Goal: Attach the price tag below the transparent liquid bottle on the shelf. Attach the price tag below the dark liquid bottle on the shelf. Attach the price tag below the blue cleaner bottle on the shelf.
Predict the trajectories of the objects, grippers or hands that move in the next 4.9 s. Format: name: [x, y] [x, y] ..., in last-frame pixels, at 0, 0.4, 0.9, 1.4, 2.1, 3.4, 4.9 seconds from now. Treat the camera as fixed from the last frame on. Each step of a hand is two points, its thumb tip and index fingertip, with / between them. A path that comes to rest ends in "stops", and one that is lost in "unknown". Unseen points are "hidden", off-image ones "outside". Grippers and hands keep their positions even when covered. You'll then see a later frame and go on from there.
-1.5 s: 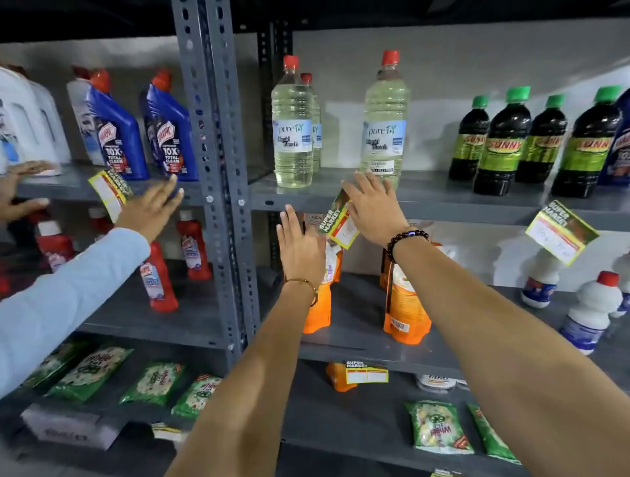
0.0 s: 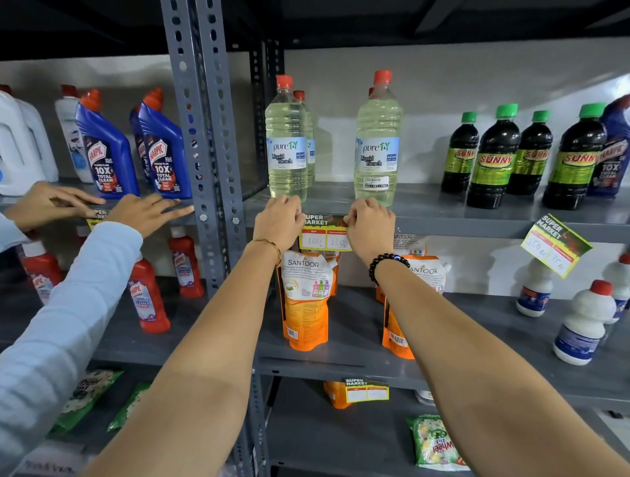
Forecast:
yellow supermarket price tag: [555, 245] [555, 245] [555, 245] [555, 245] [556, 247] [578, 245] [614, 246]
left hand: [301, 209]/[295, 213] [312, 212]/[295, 208] [321, 215]/[301, 201] [471, 230]/[462, 200] [549, 221]/[542, 212] [552, 219]/[539, 217] outside
right hand: [352, 214]/[354, 215] [341, 216]/[356, 208] [340, 215]/[357, 204] [542, 252]/[547, 226] [596, 249]/[588, 245] [613, 225]/[613, 225] outside

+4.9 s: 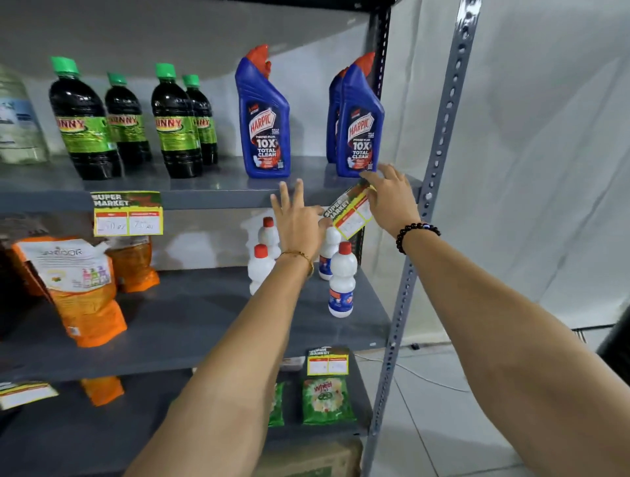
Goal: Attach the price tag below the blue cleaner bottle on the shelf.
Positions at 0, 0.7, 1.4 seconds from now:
yellow supermarket price tag: [349, 210] [326, 219] [322, 210]
left hand: [329, 214]/[323, 209] [298, 202]/[293, 203] [309, 190]/[288, 182]
right hand: [371, 189]/[366, 174] [349, 203]/[352, 205] [337, 190]/[358, 186]

